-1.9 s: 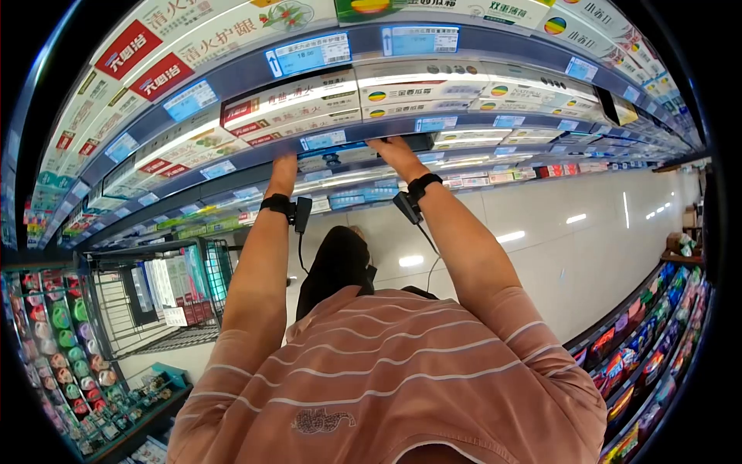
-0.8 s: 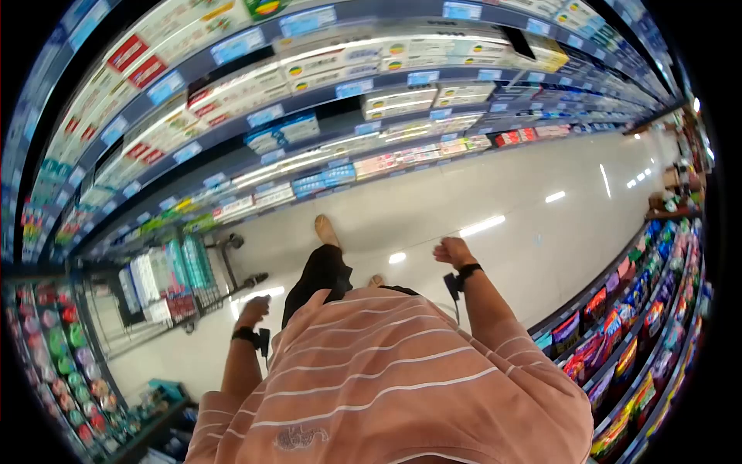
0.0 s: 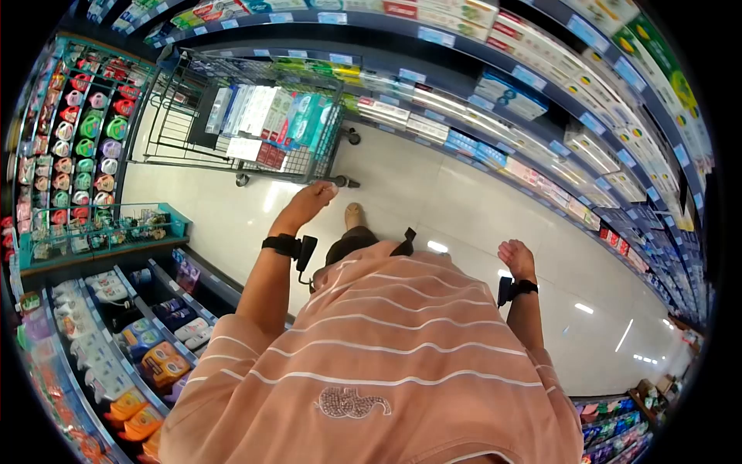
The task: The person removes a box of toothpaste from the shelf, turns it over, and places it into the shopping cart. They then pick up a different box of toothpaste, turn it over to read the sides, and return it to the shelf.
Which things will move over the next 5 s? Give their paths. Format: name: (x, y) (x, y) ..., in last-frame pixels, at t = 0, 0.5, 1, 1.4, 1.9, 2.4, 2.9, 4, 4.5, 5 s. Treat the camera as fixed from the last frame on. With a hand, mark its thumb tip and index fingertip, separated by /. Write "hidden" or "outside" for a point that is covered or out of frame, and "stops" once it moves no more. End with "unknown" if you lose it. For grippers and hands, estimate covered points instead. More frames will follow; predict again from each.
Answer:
white herbal toothpaste box with red logo: (263, 113) (263, 113) (263, 113) (263, 113) (269, 108) (268, 106) (254, 92) (288, 103) (295, 103) (298, 107)
left hand: (335, 190)/(331, 192) (258, 138)/(260, 142) (267, 132)/(255, 130) (267, 132)/(257, 129) (271, 134)/(258, 128) (266, 125)/(266, 129) (238, 109)/(245, 111) (256, 86)/(274, 88) (268, 78)/(284, 78) (273, 78)/(290, 81)
right hand: (515, 239)/(508, 240) (402, 158)/(399, 162) (384, 154)/(383, 156) (391, 169)/(390, 170) (391, 176)/(390, 178) (387, 179)/(385, 181) (364, 159)/(364, 161) (328, 120)/(337, 115) (324, 137)/(333, 134) (324, 139)/(333, 140)

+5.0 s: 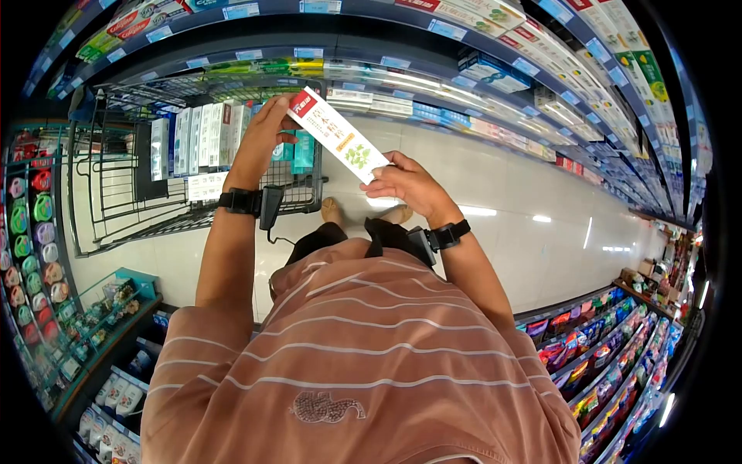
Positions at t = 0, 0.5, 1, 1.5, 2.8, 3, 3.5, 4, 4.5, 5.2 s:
white herbal toothpaste box with red logo: (339, 137) (347, 138) (371, 149) (407, 148) (498, 181) (492, 197) (510, 181) (504, 179) (499, 164) (513, 169)
left hand: (285, 100)/(299, 98) (330, 123)/(309, 97) (367, 149)/(351, 118) (405, 163)/(399, 132) (508, 183)/(510, 186) (499, 180)/(498, 186) (481, 184)/(482, 173) (471, 177)/(475, 167) (443, 147)/(456, 149) (461, 150)/(475, 159)
right hand: (377, 169)/(374, 164) (377, 181)/(371, 174) (391, 192)/(385, 184) (457, 183)/(425, 178) (559, 208)/(541, 176) (563, 202)/(542, 178) (558, 206)/(545, 190) (553, 208)/(540, 187) (545, 230)/(559, 178) (559, 216)/(563, 187)

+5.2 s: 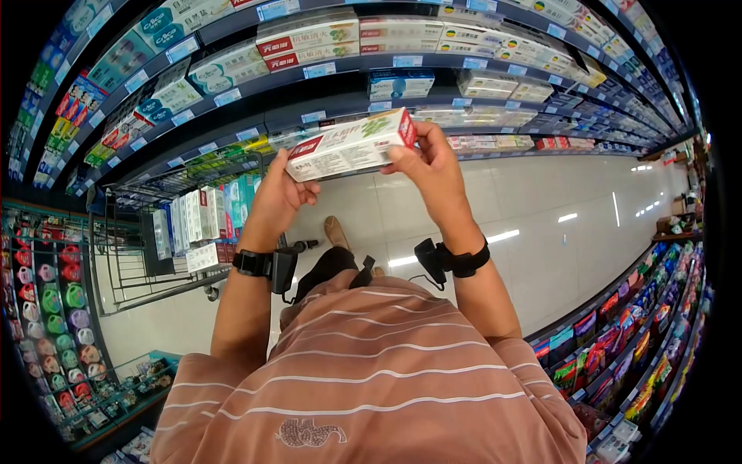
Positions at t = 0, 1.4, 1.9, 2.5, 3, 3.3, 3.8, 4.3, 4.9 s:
white herbal toothpaste box with red logo: (351, 144) (377, 148) (379, 156) (387, 177) (373, 182) (367, 179) (368, 177) (358, 159) (328, 119)
left hand: (283, 151)/(313, 154) (302, 158)/(322, 160) (316, 164)/(333, 169) (346, 174)/(355, 182) (338, 178)/(346, 185) (331, 178)/(340, 185) (332, 174)/(341, 182) (320, 153)/(329, 153) (298, 120)/(298, 118)
right hand: (389, 152)/(399, 127) (445, 155)/(434, 132) (440, 164)/(429, 145) (425, 179)/(419, 175) (407, 182)/(400, 182) (399, 178)/(393, 178) (399, 177)/(393, 178) (395, 152)/(390, 150) (356, 114)/(358, 105)

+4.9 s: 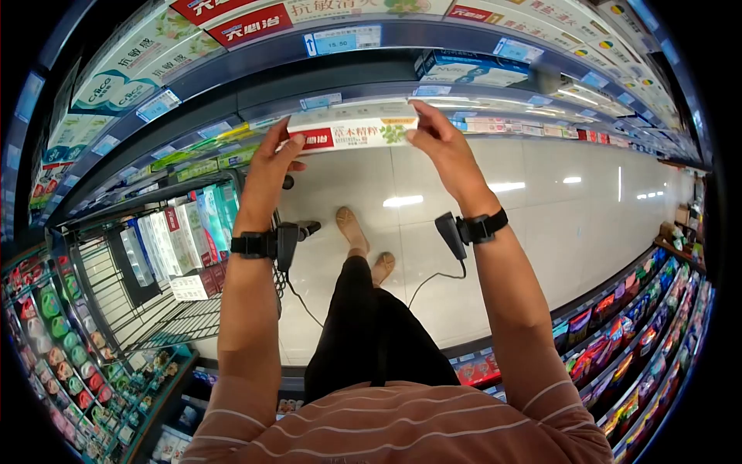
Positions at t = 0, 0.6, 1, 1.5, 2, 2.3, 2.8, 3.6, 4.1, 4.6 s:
white herbal toothpaste box with red logo: (352, 129) (330, 81) (328, 78) stops
white herbal toothpaste box with red logo: (179, 238) (179, 238) (179, 238) (179, 238) (179, 238) (179, 238) (179, 238) (178, 232) (181, 236) (214, 286)
left hand: (297, 136)/(295, 121) (280, 91)/(273, 83) (283, 82)/(280, 83) (284, 91)/(274, 78) (244, 184)/(250, 181) (190, 235)/(187, 234) (186, 259)/(176, 258) (188, 259)/(176, 261) (191, 249)/(193, 249) (251, 335)/(258, 304)
right hand: (411, 133)/(411, 107) (381, 80)/(380, 59) (374, 68)/(374, 59) (372, 74)/(374, 61) (388, 180)/(381, 170) (377, 231)/(370, 227) (360, 232)/(353, 230) (365, 240)/(358, 239) (374, 247)/(364, 245) (313, 339)/(305, 281)

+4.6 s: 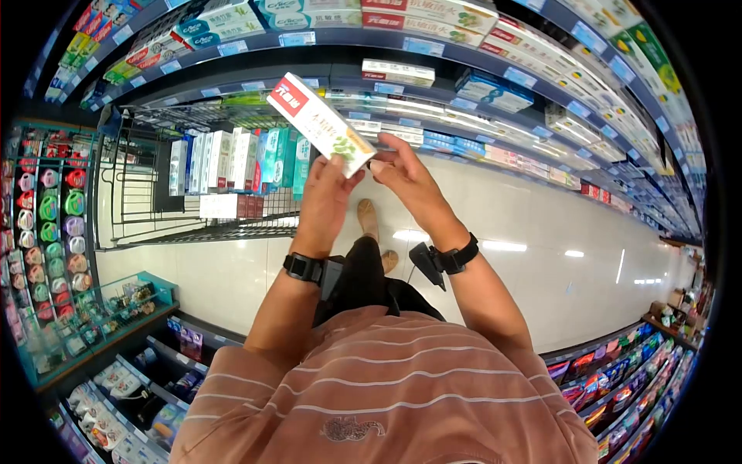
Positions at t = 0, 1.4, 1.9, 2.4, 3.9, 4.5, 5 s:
white herbal toothpaste box with red logo: (321, 124) (451, 190) (471, 200) (476, 214) (460, 200) (448, 174) (434, 173)
left hand: (335, 157)/(342, 148) (403, 174)/(406, 148) (417, 191)/(418, 160) (429, 203)/(431, 176) (404, 190)/(407, 162) (386, 188)/(393, 132) (373, 190)/(378, 133)
right hand: (379, 165)/(380, 140) (519, 218)/(499, 197) (542, 231)/(521, 209) (548, 235)/(524, 219) (507, 244)/(515, 206) (496, 221)/(507, 176) (481, 213)/(496, 170)

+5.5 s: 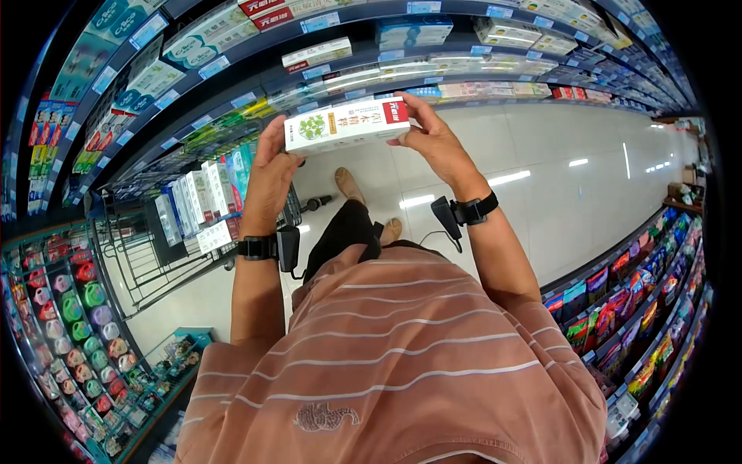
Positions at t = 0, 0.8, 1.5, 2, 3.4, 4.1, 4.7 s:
white herbal toothpaste box with red logo: (347, 124) (349, 98) (347, 95) (347, 91) (319, 54) (321, 53) (315, 50)
left hand: (294, 156)/(286, 118) (330, 150)/(312, 124) (345, 148)/(322, 125) (339, 139)/(319, 116) (286, 59)/(289, 66) (292, 53)/(293, 60) (268, 69)/(269, 75)
right hand: (404, 134)/(397, 96) (381, 76)/(366, 56) (366, 67)/(349, 53) (372, 71)/(354, 53) (344, 47)/(353, 52) (343, 43)/(348, 47) (353, 55)/(355, 54)

